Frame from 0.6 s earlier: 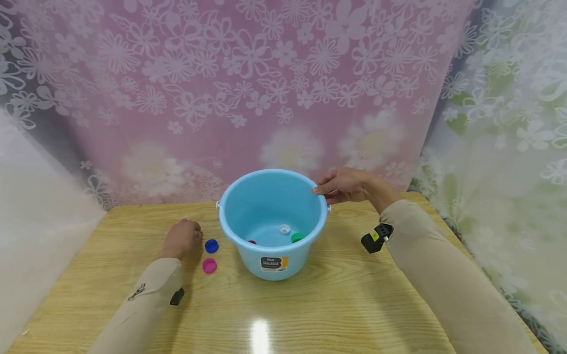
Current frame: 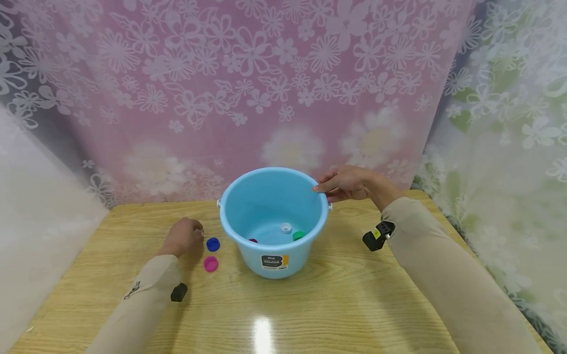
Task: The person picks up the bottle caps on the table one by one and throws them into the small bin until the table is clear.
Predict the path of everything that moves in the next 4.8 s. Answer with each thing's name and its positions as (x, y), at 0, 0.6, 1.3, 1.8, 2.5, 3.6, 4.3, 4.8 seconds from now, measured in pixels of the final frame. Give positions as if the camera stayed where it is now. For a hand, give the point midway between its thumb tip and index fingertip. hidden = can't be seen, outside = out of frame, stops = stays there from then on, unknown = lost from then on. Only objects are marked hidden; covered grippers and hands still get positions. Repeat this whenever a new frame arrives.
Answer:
white bottle cap: (198, 231) (185, 219) (198, 180) (241, 174) (277, 191) (253, 238) stops
left hand: (208, 232) (199, 217) (213, 181) (257, 177) (289, 193) (241, 173) (211, 215) (225, 239)

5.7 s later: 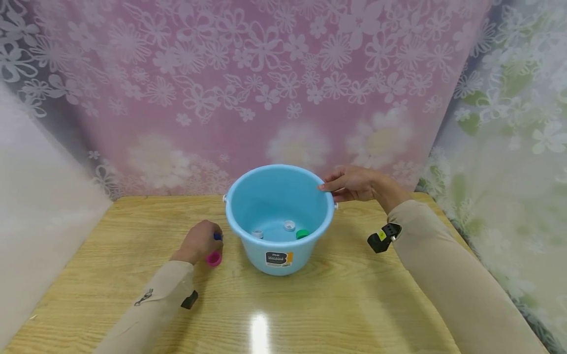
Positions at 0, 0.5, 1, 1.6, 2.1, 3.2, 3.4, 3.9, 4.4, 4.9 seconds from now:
blue bottle cap: (217, 237) (217, 237) (210, 236) (189, 196) (207, 175) (273, 203) (276, 205) (276, 207) (272, 233) (272, 233)
left hand: (228, 240) (227, 241) (220, 240) (203, 194) (220, 174) (287, 204) (289, 206) (289, 210) (287, 205) (233, 185)

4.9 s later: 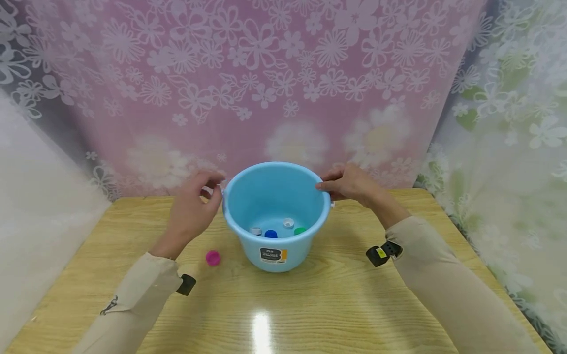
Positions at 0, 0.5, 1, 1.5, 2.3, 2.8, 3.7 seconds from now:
pink bottle cap: (213, 258) (213, 258) (212, 256) (211, 255) (212, 254) (201, 239) (215, 188)
left hand: (230, 185) (221, 242) (224, 255) (222, 257) (221, 258) (212, 238) (227, 187)

